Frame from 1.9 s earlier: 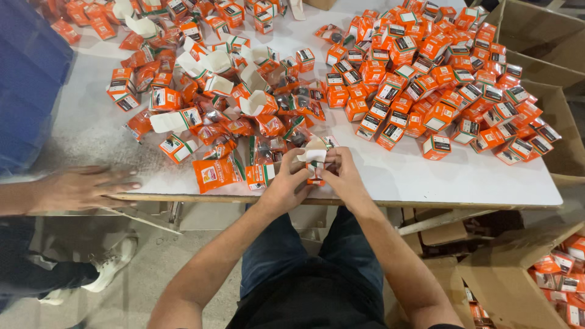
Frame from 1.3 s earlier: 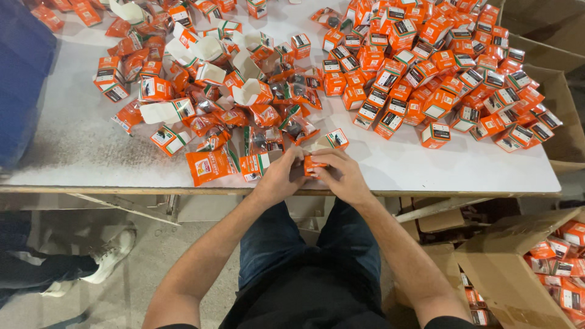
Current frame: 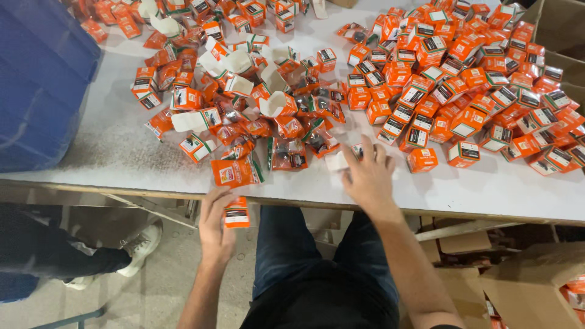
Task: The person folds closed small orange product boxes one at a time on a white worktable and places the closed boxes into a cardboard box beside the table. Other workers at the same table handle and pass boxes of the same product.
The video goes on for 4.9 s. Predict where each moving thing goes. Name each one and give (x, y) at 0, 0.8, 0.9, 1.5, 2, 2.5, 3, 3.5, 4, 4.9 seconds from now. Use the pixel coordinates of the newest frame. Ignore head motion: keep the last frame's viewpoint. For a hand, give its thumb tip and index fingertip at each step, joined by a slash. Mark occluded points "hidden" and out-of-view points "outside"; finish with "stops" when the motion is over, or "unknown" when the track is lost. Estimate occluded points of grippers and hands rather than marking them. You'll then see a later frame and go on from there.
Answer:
small orange product box: (236, 212) (200, 165) (228, 169) (341, 182) (337, 180) (332, 178) (336, 176) (340, 176) (339, 173) (339, 181)
small orange product box: (346, 156) (337, 70) stops
orange and clear parts pouch: (320, 139) (339, 175) (342, 179) (359, 181) (354, 176) (347, 171) (338, 177) (341, 182) hidden hidden
left hand: (231, 212)/(231, 195) (199, 166)/(196, 155) (224, 166)/(223, 158) (337, 180)/(328, 173) (337, 196)/(328, 182) (340, 192)/(331, 159) (339, 194)/(334, 177) (336, 195)/(340, 172) (338, 192)/(338, 181) (336, 194)/(333, 176)
right hand: (344, 173)/(342, 146) (332, 177)/(336, 168) (343, 182)/(342, 175) (350, 176)/(360, 160) (349, 173)/(352, 168) (340, 183)/(355, 165) (342, 193)/(340, 176) (343, 191)/(346, 175) (348, 189)/(356, 175) (341, 187)/(342, 178)

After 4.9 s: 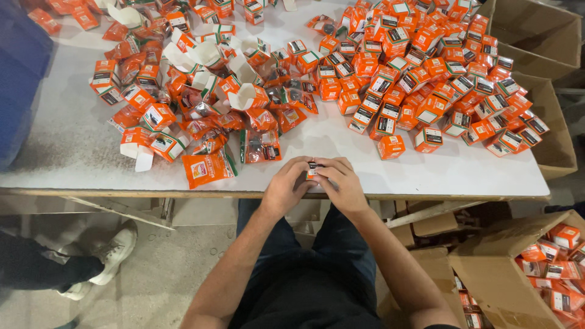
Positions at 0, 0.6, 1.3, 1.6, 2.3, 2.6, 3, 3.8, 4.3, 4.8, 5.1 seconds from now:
small orange product box: (314, 171) (369, 141) stops
small orange product box: (167, 145) (167, 145) (177, 147) (178, 158) (318, 177) (319, 178) (323, 168) (318, 170) (318, 169) (313, 162) (319, 162)
orange and clear parts pouch: (208, 168) (214, 163) hidden hidden (336, 173) (340, 169) (342, 165) (319, 167) (321, 171) stops
left hand: (312, 184)/(309, 167) (230, 177)/(227, 169) (176, 158)/(168, 140) (185, 145)/(185, 134) (307, 193)/(307, 173) (305, 192)/(304, 184) (320, 184)/(319, 160) (317, 186)/(317, 154) (314, 190)/(314, 166) (309, 184)/(311, 164) (314, 184)/(316, 166)
right hand: (317, 178)/(318, 169) (304, 171)/(304, 154) (244, 196)/(232, 186) (284, 174)/(278, 173) (323, 166)/(331, 150) (328, 165)/(334, 152) (338, 175)/(347, 155) (323, 170)/(321, 162) (325, 174)/(320, 164) (311, 178)/(313, 161) (318, 176)/(330, 153)

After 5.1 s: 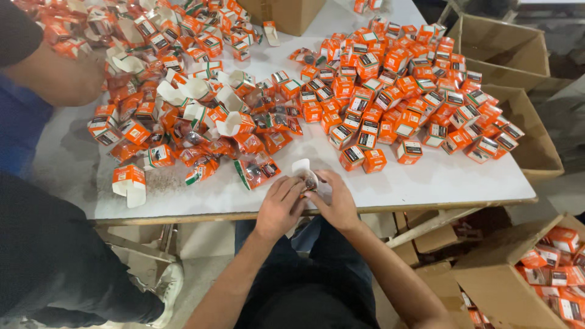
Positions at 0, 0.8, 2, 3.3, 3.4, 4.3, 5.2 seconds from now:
small orange product box: (374, 161) (374, 161) (374, 161) (374, 161) (386, 164) stops
small orange product box: (306, 180) (308, 189) (308, 193) (335, 164) (341, 154) stops
small orange product box: (129, 181) (129, 181) (129, 181) (129, 181) (129, 181) (184, 193) (300, 188)
orange and clear parts pouch: (257, 170) (257, 170) (257, 170) (257, 170) (257, 170) (298, 201) (317, 190)
left hand: (304, 202)/(304, 184) (307, 204)/(297, 184) (305, 204)/(296, 190) (239, 201)/(250, 179) (181, 199)/(181, 173) (183, 190)/(173, 198) (305, 207)/(294, 183)
right hand: (308, 193)/(318, 171) (314, 199)/(309, 186) (313, 214)/(309, 194) (330, 173)/(334, 164) (334, 160)/(344, 149) (284, 203)/(291, 197) (308, 181)/(313, 170)

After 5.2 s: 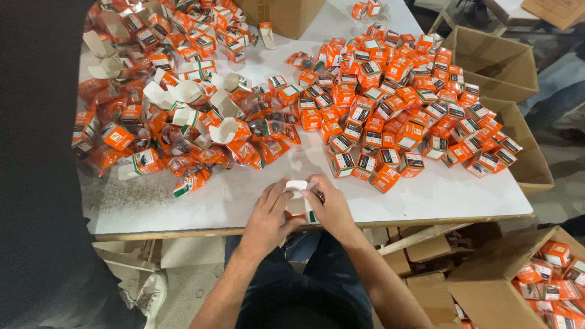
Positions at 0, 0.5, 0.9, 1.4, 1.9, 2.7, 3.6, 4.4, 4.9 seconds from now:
small orange product box: (297, 201) (294, 204) (295, 201) (295, 201) (298, 200) (298, 205) (295, 203) (313, 184) hidden
orange and clear parts pouch: (315, 203) (322, 211) (301, 199) (296, 207) (300, 199) hidden hidden hidden hidden
left hand: (302, 221)/(291, 196) (298, 222)/(293, 192) (292, 219)/(293, 190) (301, 218)/(295, 197) (297, 219)/(298, 203) (297, 220)/(286, 199) (293, 218)/(288, 204) (267, 189)/(268, 174) (225, 154)/(225, 148)
right hand: (304, 193)/(310, 181) (322, 221)/(327, 194) (290, 220)/(294, 199) (301, 208)/(301, 198) (303, 205)/(302, 190) (303, 216)/(297, 202) (303, 215)/(298, 203) (318, 194)/(319, 177) (263, 139)/(257, 120)

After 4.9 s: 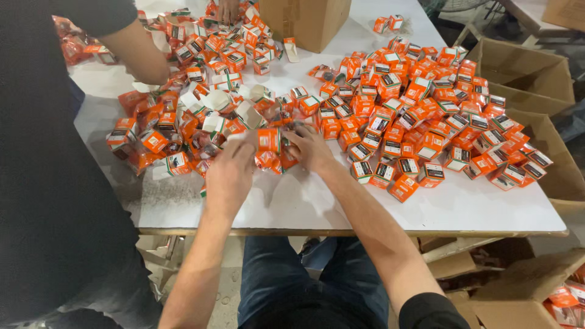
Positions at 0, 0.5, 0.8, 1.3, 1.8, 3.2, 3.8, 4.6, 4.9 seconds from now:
small orange product box: (260, 140) (291, 208) (315, 225) (321, 208) (318, 206) (319, 203) (320, 206) (320, 203) (357, 155)
orange and clear parts pouch: (291, 142) (336, 207) (334, 212) (338, 197) (357, 204) (317, 210) hidden hidden hidden
left hand: (249, 159)/(250, 154) (272, 220)/(282, 209) (302, 228)/(309, 216) (317, 241)/(308, 220) (315, 224)/(314, 194) (317, 223)/(312, 201) (312, 223)/(315, 211) (312, 220)/(315, 212) (248, 142)/(241, 120)
right hand: (285, 146)/(279, 128) (341, 209)/(334, 198) (320, 213)/(327, 191) (327, 198)/(324, 188) (354, 203)/(356, 192) (319, 218)/(321, 201) (323, 212)/(325, 200) (323, 220)/(319, 208) (351, 169)/(361, 150)

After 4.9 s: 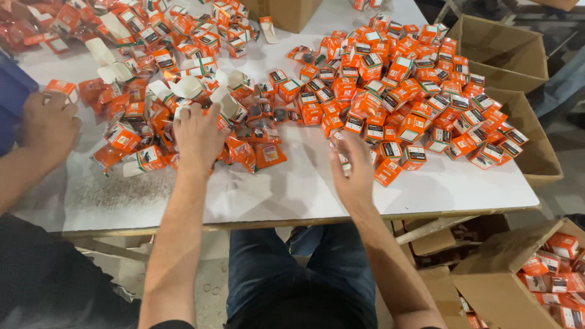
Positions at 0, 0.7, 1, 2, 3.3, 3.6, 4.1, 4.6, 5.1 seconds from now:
small orange product box: (189, 111) (247, 169) (260, 182) (270, 179) (297, 188) (295, 183) (300, 191) stops
orange and clear parts pouch: (263, 131) (258, 131) (281, 142) hidden (326, 191) (297, 191) (299, 196) hidden hidden
orange pouch with logo: (270, 154) (263, 159) (278, 174) (263, 169) stops
left hand: (226, 132)/(216, 108) (257, 181)/(237, 163) (269, 195)/(248, 165) (281, 189)/(271, 175) (301, 206)/(292, 178) (299, 207)/(295, 176) (304, 206)/(300, 184) (297, 211)/(302, 186) (297, 210)/(301, 195)
right hand: (333, 156)/(343, 135) (252, 151)/(248, 131) (272, 160)/(288, 147) (308, 185)/(301, 171) (322, 200)/(338, 176) (298, 203)/(299, 185) (305, 194)/(304, 187) (309, 201)/(308, 187) (305, 195)/(305, 186)

